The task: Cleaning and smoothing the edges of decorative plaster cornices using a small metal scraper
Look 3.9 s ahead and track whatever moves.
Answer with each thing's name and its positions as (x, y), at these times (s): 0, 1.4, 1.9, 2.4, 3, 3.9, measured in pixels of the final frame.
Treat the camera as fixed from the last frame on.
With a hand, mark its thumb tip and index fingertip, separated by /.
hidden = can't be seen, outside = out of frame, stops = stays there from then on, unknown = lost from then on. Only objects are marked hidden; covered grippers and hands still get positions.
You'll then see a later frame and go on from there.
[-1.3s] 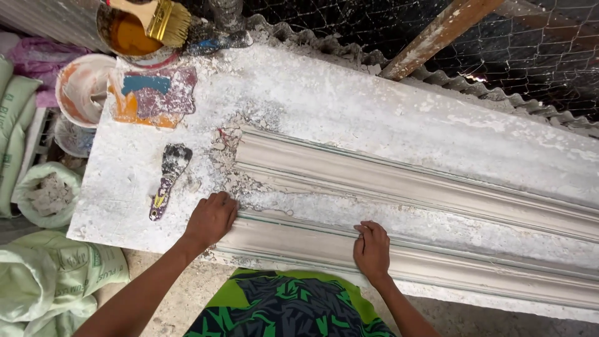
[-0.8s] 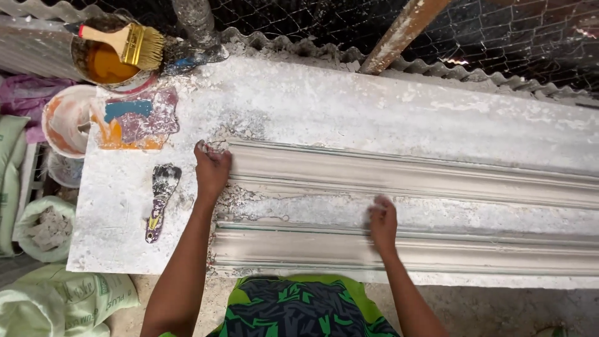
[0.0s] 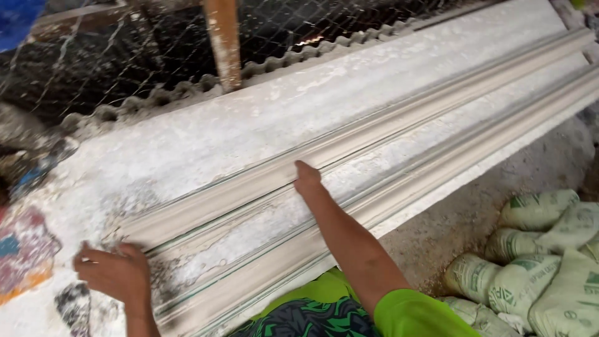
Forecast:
long white plaster cornice: (360, 139) (427, 118) (400, 144) (422, 123) (374, 137) (352, 145)
left hand: (126, 246)/(94, 245) (268, 182)/(264, 189) unknown
right hand: (298, 181)/(296, 163) (483, 89)/(487, 94) (477, 97)/(484, 99) (469, 81)/(476, 82) (457, 85)/(465, 84) (460, 74)/(476, 74)

